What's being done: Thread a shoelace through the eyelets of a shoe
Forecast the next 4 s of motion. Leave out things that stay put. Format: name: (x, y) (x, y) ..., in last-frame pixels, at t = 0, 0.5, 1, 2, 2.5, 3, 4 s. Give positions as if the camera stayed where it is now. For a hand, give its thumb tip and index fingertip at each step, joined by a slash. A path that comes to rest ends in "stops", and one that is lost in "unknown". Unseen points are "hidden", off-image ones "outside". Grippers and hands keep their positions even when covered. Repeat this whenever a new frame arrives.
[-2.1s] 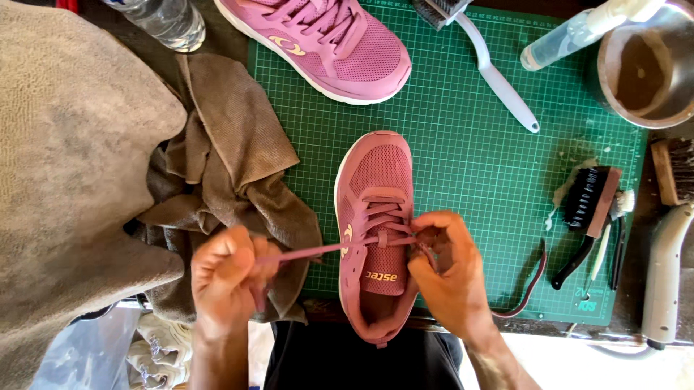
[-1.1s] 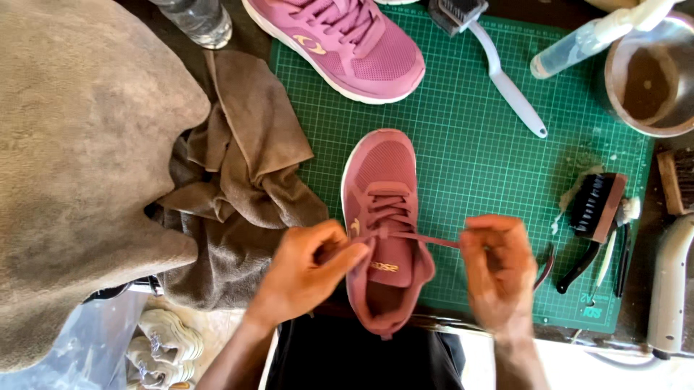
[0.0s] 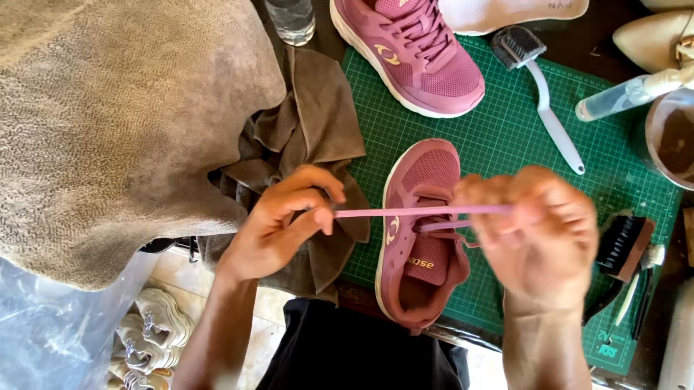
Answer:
pink sneaker: (421, 230) (421, 230) (421, 230) (413, 202) (413, 205) (419, 223) (433, 222)
pink shoelace: (418, 211) (432, 197) (420, 213) (398, 195) (398, 202) (423, 248) (429, 227)
left hand: (330, 210)/(331, 232) (342, 237)/(339, 234) (370, 248)/(375, 240) (394, 230)/(389, 240) (403, 243)/(394, 233) (391, 239)/(388, 228) (401, 250)/(395, 222)
right hand: (521, 207)/(501, 219) (536, 154)/(517, 179) (449, 146)/(433, 118) (411, 238)/(406, 230) (413, 242)/(407, 240) (594, 317)/(601, 308) (427, 247)/(433, 244)

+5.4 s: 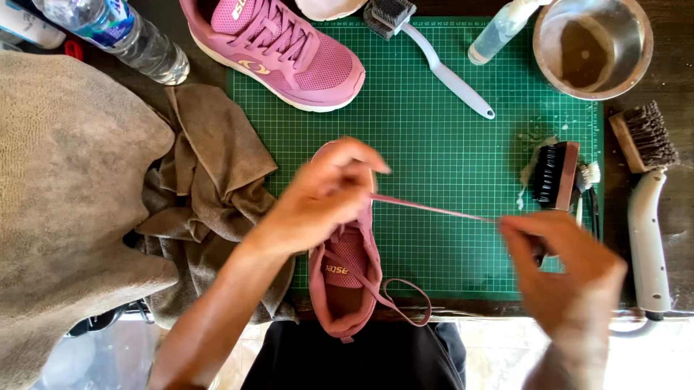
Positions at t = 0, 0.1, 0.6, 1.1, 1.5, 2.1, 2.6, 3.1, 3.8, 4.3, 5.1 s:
pink sneaker: (344, 249) (344, 249) (344, 249) (344, 249) (356, 210) (361, 204) (360, 205) (351, 226) (339, 231) (333, 213) (329, 226)
pink shoelace: (401, 203) (401, 201) (463, 207) (412, 169) (405, 181) (417, 178) (418, 178) (352, 239) (355, 249) (374, 230) (347, 240)
left hand: (370, 198)/(389, 178) (348, 192)/(364, 169) (442, 201)/(423, 219) (377, 195)/(367, 180) (370, 249)/(370, 241) (374, 241)/(377, 234) (375, 243)/(376, 245) (205, 255)/(220, 239) (303, 263)/(300, 260) (364, 262)/(355, 240) (295, 262)/(270, 198)
right hand: (501, 231)/(508, 221) (534, 228)/(541, 221) (489, 235)/(496, 229) (398, 254)/(401, 244) (384, 240)/(395, 240) (383, 238)/(394, 246) (379, 256)/(389, 238) (390, 252)/(417, 245) (398, 252)/(412, 250) (382, 249)/(398, 254) (387, 235)/(381, 213)

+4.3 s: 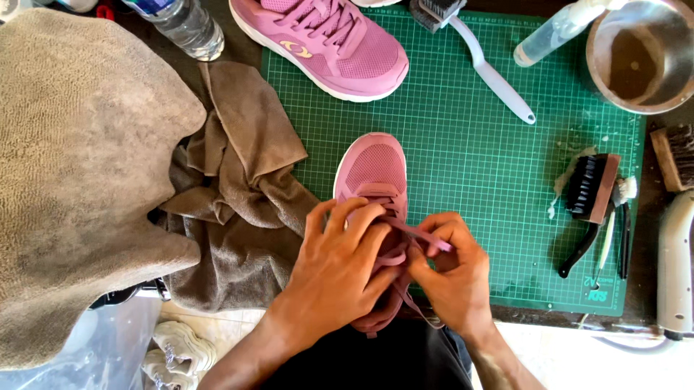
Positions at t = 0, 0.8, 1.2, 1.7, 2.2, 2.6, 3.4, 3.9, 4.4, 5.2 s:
pink sneaker: (376, 211) (372, 225) (358, 227) (307, 230) (307, 230) (307, 230) (307, 230) (336, 217) (331, 212) (339, 215)
pink shoelace: (407, 231) (378, 239) (376, 239) (325, 246) (343, 222) (312, 237) (310, 221) (337, 200) (336, 208) (343, 205)
left hand: (396, 263)/(388, 240) (328, 258)/(305, 190) (361, 261)/(348, 247) (306, 259)/(313, 251) (274, 248)/(274, 236) (304, 247)/(307, 239) (325, 256)/(327, 250) (343, 250)/(336, 254) (348, 261)/(346, 267) (362, 264)/(352, 256)
right hand: (411, 250)/(430, 257) (420, 237)/(417, 214) (407, 241)/(409, 218) (339, 262)/(332, 258) (409, 200)/(410, 196) (305, 273)/(307, 235) (303, 223)/(305, 198) (363, 263)/(362, 255) (361, 256)/(355, 246) (368, 253)/(361, 253)

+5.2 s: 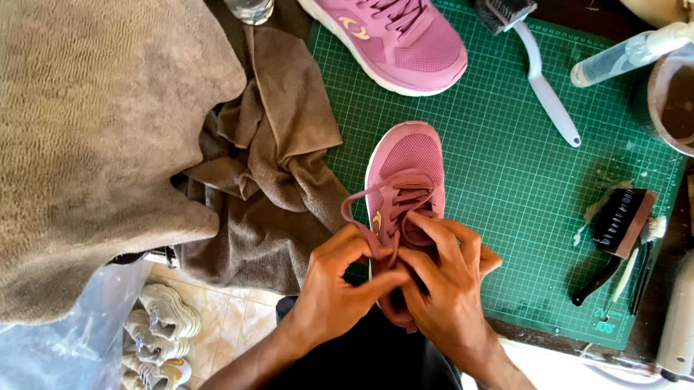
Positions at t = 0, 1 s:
pink sneaker: (404, 213) (416, 231)
pink shoelace: (388, 200) (411, 262)
left hand: (403, 265)/(393, 255) (388, 245)/(377, 248)
right hand: (405, 253)/(399, 252) (530, 339)/(544, 345)

